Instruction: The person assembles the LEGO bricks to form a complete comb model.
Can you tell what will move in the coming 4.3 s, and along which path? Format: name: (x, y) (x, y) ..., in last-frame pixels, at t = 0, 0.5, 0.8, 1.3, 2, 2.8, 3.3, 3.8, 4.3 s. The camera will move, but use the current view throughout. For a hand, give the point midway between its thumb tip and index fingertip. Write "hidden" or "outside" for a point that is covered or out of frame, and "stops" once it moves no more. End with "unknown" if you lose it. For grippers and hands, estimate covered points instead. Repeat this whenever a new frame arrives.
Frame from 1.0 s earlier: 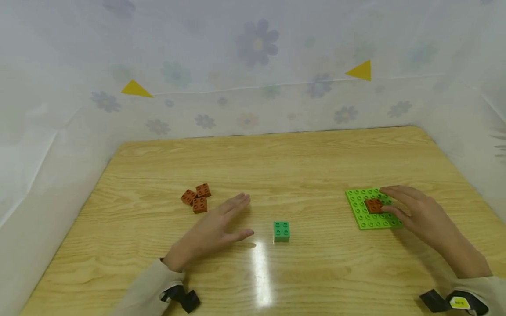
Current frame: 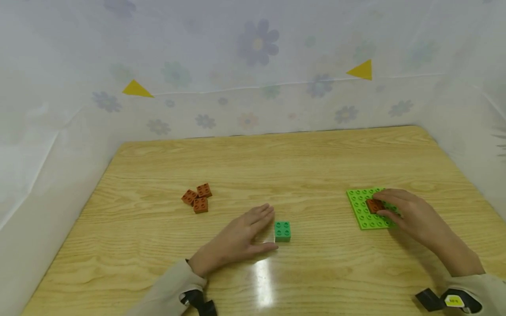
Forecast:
brown 2x2 brick: (375, 206) (375, 206) (375, 206) (375, 206) (375, 206) (376, 204) (372, 202) (364, 198) (354, 197)
right hand: (375, 208) (374, 208) (376, 208) (377, 208) (378, 206) (381, 203) (377, 200) (369, 199) (360, 198)

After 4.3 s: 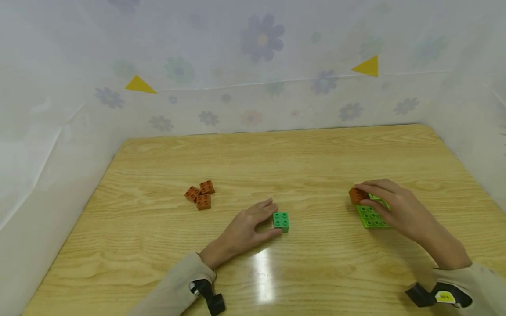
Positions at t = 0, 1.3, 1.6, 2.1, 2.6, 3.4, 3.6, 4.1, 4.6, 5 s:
brown 2x2 brick: (358, 196) (332, 198) (327, 199) (312, 205) (301, 208) (288, 213) (284, 214) stops
right hand: (364, 197) (336, 199) (330, 200) (315, 204) (303, 207) (289, 211) (286, 213) (282, 215) stops

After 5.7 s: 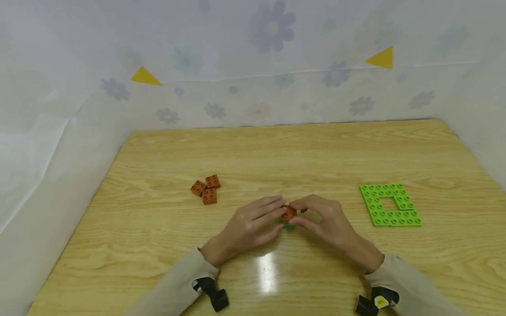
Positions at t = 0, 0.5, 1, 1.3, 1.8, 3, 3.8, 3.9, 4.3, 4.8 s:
lime green 2x4 plate: (402, 197) (402, 197) (402, 197) (402, 197) (402, 197) (402, 195) (408, 185) (400, 183) (382, 182) (358, 180)
right hand: (293, 217) (291, 218) (291, 217) (291, 220) (291, 220) (403, 197) (412, 190) (405, 188) (386, 185) (364, 185)

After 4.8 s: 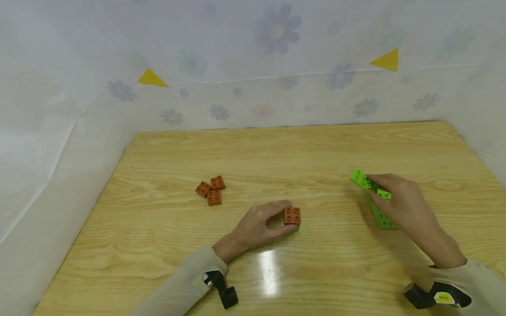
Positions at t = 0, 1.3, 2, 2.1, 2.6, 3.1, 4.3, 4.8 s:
lime green 2x4 plate: (365, 182) (305, 212) stops
right hand: (370, 187) (311, 215) (307, 217) (306, 217) (305, 217) (306, 216) (313, 218) (314, 218)

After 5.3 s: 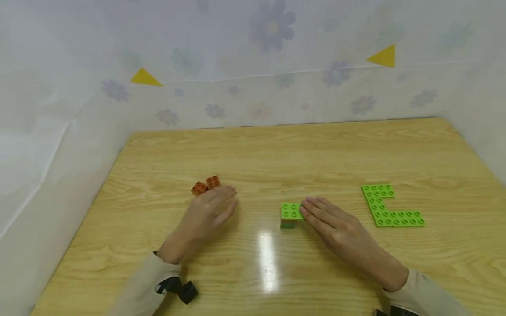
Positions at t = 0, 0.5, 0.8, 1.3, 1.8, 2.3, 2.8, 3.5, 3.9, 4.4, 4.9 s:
brown 2x2 brick: (210, 197) (210, 197) (210, 197) (211, 199) (216, 198) (226, 196) (237, 200) (264, 209) (283, 211) (288, 208) (288, 208)
left hand: (240, 197) (214, 197) (215, 199) (216, 200) (221, 199) (232, 196) (241, 200) (268, 211) (287, 213) stops

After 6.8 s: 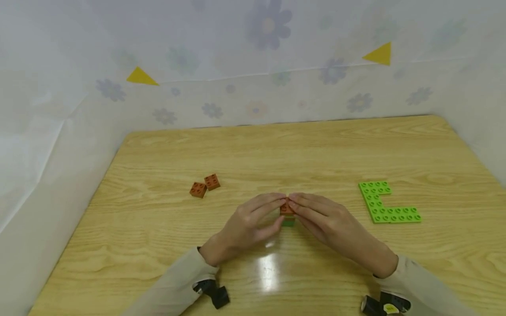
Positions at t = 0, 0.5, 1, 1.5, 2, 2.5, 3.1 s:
lime green 2x4 plate: (375, 188) (375, 188) (375, 188) (375, 188) (375, 188) (376, 184) (370, 177)
right hand: (295, 212) (297, 214) (307, 200) (372, 186) (380, 187) (381, 186) (376, 181)

